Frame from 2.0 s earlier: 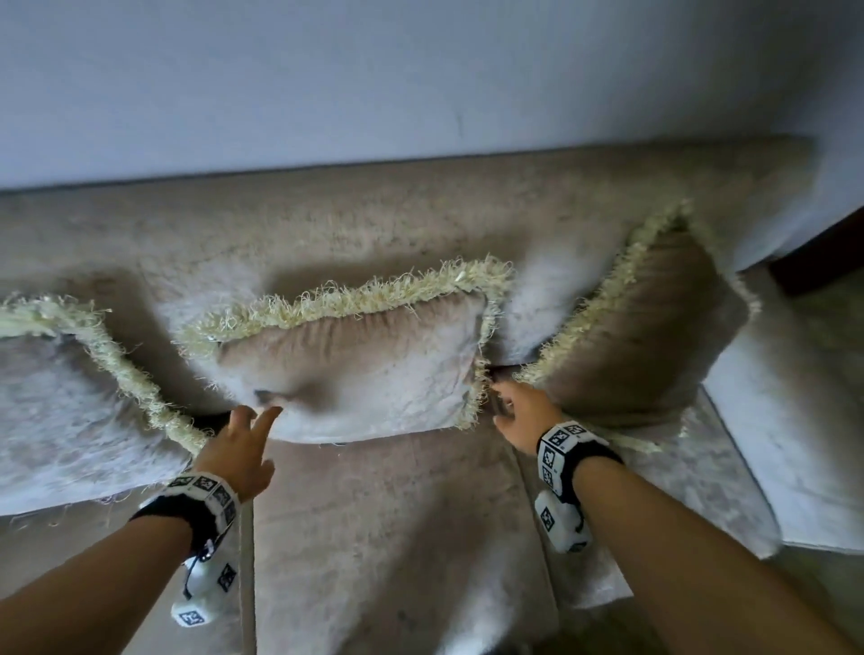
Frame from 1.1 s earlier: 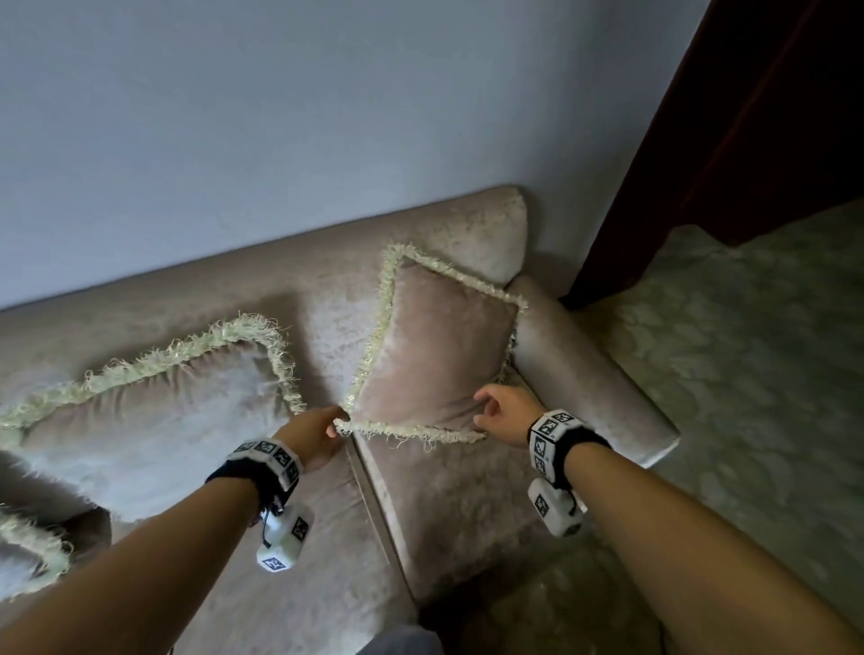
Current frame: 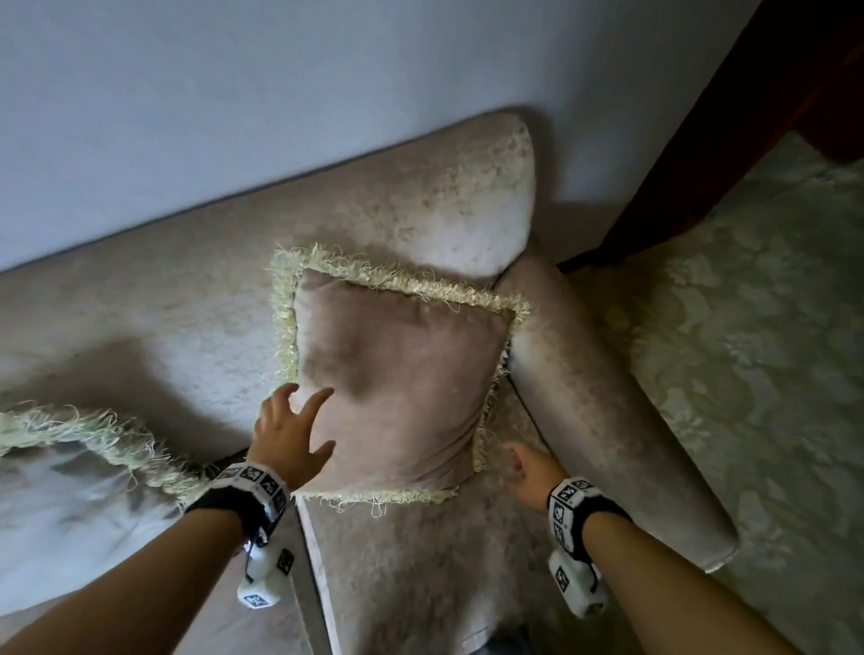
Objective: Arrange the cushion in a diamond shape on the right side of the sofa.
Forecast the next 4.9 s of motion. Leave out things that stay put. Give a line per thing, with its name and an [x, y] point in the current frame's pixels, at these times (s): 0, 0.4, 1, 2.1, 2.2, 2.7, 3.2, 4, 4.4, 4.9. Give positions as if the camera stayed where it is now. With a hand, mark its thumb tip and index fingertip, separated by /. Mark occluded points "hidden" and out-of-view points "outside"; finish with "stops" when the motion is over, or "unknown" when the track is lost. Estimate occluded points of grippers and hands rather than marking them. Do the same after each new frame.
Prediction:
brown velvet fringed cushion: [391, 381] [388, 375] [384, 371] [378, 343] [380, 342] [381, 343] [376, 353] [361, 364] [357, 364] [349, 375]
left hand: [335, 448]/[327, 392] [359, 434]/[314, 375] [357, 429]/[319, 379] [347, 446]/[315, 417] [349, 449]/[314, 416] [359, 443]/[318, 411] [323, 447]/[291, 400] [314, 486]/[280, 451] [358, 474]/[305, 444] [356, 469]/[323, 462]
right hand: [498, 478]/[500, 444] [450, 424]/[471, 364] [431, 424]/[477, 368] [460, 382]/[469, 321] [460, 388]/[476, 324] [439, 374]/[478, 306] [443, 388]/[473, 329] [465, 374]/[451, 334] [429, 343]/[389, 287] [433, 349]/[414, 300]

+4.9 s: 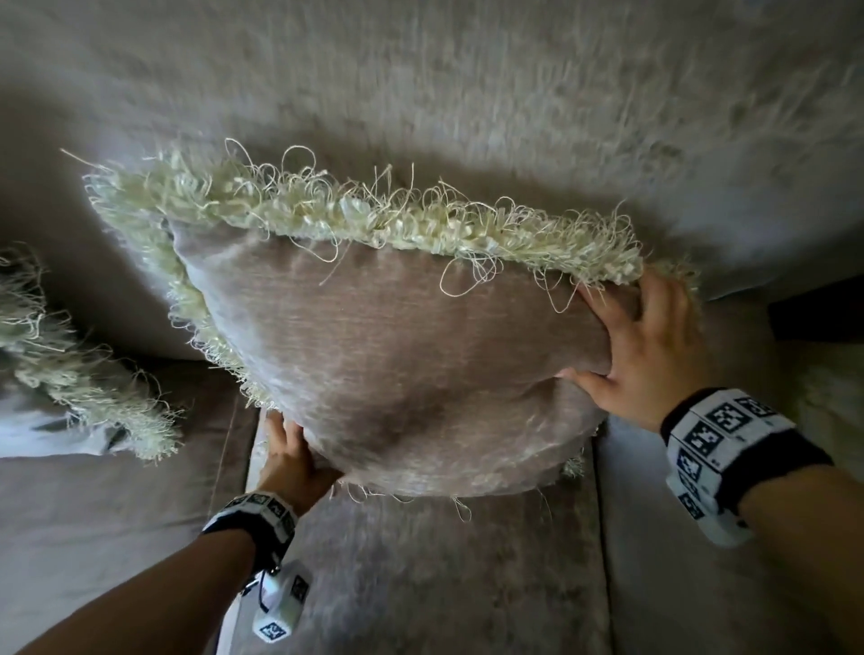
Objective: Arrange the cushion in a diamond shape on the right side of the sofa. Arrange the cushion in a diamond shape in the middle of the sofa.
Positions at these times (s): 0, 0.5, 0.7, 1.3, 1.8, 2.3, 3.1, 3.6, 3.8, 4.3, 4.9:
brown velvet fringed cushion: [405, 344] [426, 338] [438, 317] [441, 276] [445, 283] [460, 282] [491, 288] [490, 311] [491, 350] stops
left hand: [350, 475]/[310, 435] [325, 495]/[311, 422] [288, 498]/[282, 409] [225, 409]/[253, 329] [290, 452]/[271, 321] [316, 421]/[300, 327] [332, 405]/[320, 307] [232, 432]/[287, 326] [202, 481]/[220, 363] outside unknown
right hand: [565, 381]/[585, 288] [612, 379]/[605, 300] [642, 384]/[662, 301] [599, 392]/[657, 329] [572, 414]/[645, 301] [626, 428]/[698, 334] [622, 416]/[692, 328] [716, 459]/[730, 378] [745, 492]/[717, 413] outside/[619, 537] unknown

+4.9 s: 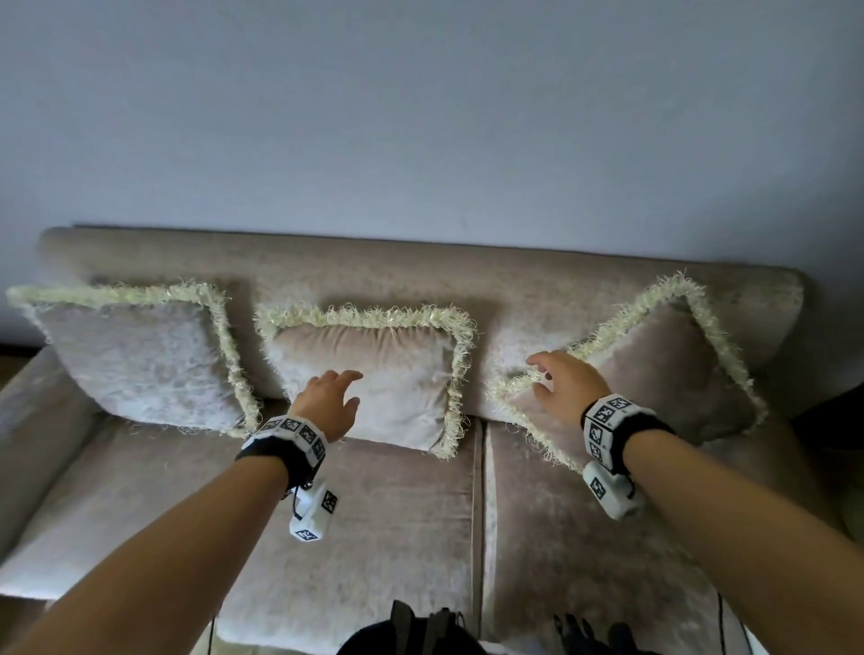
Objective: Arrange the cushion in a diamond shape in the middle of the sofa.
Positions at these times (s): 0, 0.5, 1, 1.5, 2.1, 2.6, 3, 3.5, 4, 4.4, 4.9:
beige velvet fringed cushion: [371, 378] [371, 378] [369, 380] [389, 394] [397, 377] [401, 349] [396, 359] [385, 360] [386, 352] [394, 359] [396, 360]
left hand: [357, 396]/[358, 372] [283, 421]/[279, 397] [274, 421]/[279, 388] [332, 417]/[313, 408] [335, 408]/[322, 385] [322, 385]/[325, 336] [317, 390]/[324, 339] [321, 393]/[327, 344] [310, 368]/[323, 341] [313, 373]/[328, 335] [318, 375]/[327, 333]
right hand: [536, 383]/[528, 363] [426, 366]/[416, 344] [399, 369]/[387, 321] [429, 381]/[425, 341] [446, 386]/[442, 348] [445, 384]/[462, 344] [432, 398]/[465, 357] [424, 389]/[444, 337] [432, 382]/[444, 338] [440, 390]/[452, 350] [441, 390]/[457, 352]

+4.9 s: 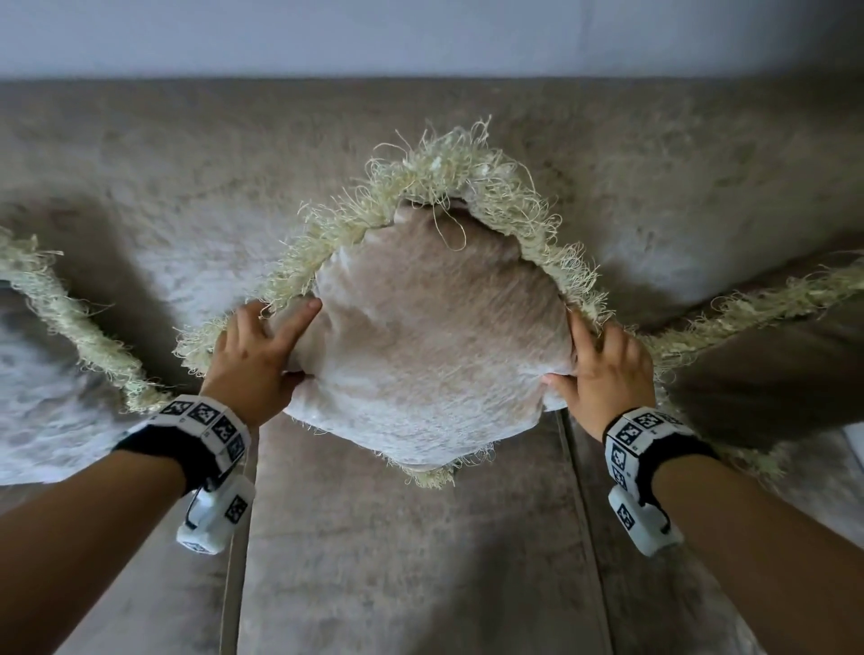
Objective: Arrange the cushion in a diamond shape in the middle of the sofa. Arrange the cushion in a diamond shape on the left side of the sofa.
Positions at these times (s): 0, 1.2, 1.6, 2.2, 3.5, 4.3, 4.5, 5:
beige velvet fringed cushion: [432, 324] [432, 358] stops
mottled grey-beige fringed cushion: [54, 378] [54, 378] [54, 378] [54, 378] [14, 373] outside outside outside
left hand: [308, 388]/[312, 306] outside unknown
right hand: [546, 385]/[575, 314] outside/[340, 593] outside outside outside [4, 395]/[13, 340] outside/[4, 356] [31, 408]/[92, 350]

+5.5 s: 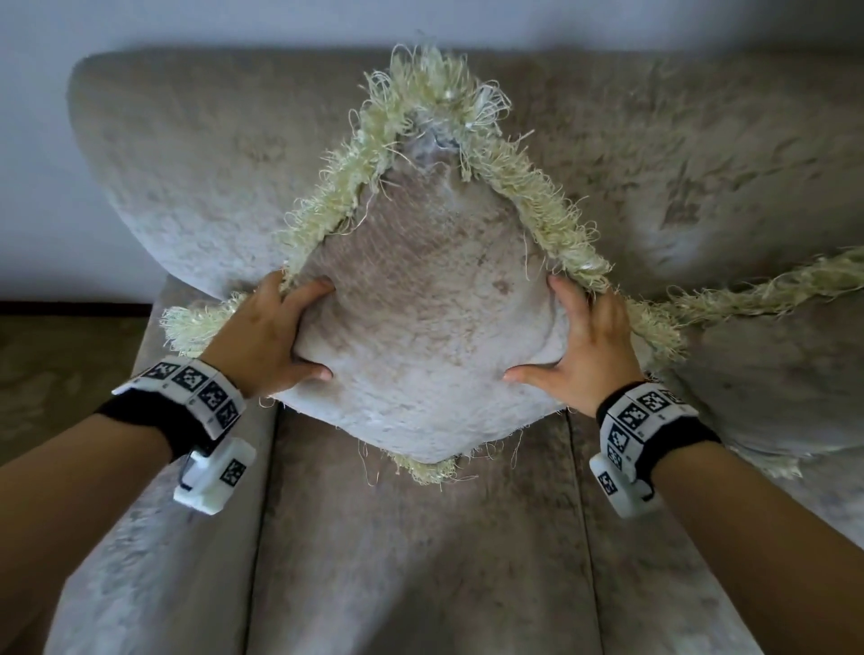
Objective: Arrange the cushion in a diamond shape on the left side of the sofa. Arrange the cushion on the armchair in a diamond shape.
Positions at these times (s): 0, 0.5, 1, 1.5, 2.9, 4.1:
mottled grey-beige fringed cushion: [429, 290] [392, 288] [396, 287] [398, 308] hidden hidden
left hand: [328, 383]/[326, 284] [284, 355]/[277, 292] [313, 353]/[288, 281] [290, 370]/[281, 294] unknown
right hand: [505, 377]/[552, 280] [488, 356]/[535, 273] [494, 354]/[537, 278] [536, 373]/[555, 301] unknown

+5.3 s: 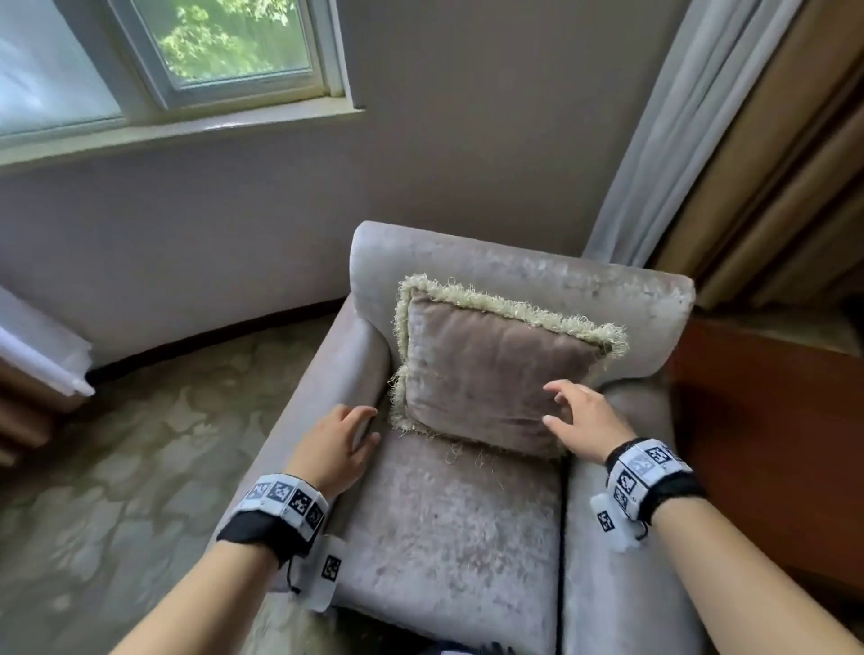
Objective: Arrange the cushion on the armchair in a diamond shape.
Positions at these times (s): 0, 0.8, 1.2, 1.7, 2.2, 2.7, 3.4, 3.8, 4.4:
mauve velvet fringed cushion: [497, 371] [487, 387] [489, 391] [509, 371] [503, 339] [494, 345] stops
left hand: [378, 432]/[374, 417] [432, 390]/[423, 361] [437, 415]/[421, 386] [415, 398]/[436, 376] [398, 353]/[420, 326] [409, 355]/[420, 325] [409, 356]/[433, 325] [412, 350]/[439, 314] [417, 350]/[435, 317]
right hand: [545, 420]/[543, 394] [529, 359]/[551, 328] [546, 382]/[559, 357] [578, 378]/[584, 358] [576, 378]/[587, 360] [537, 381]/[560, 346] [539, 382]/[553, 340] [546, 378]/[561, 336] [536, 385]/[555, 349]

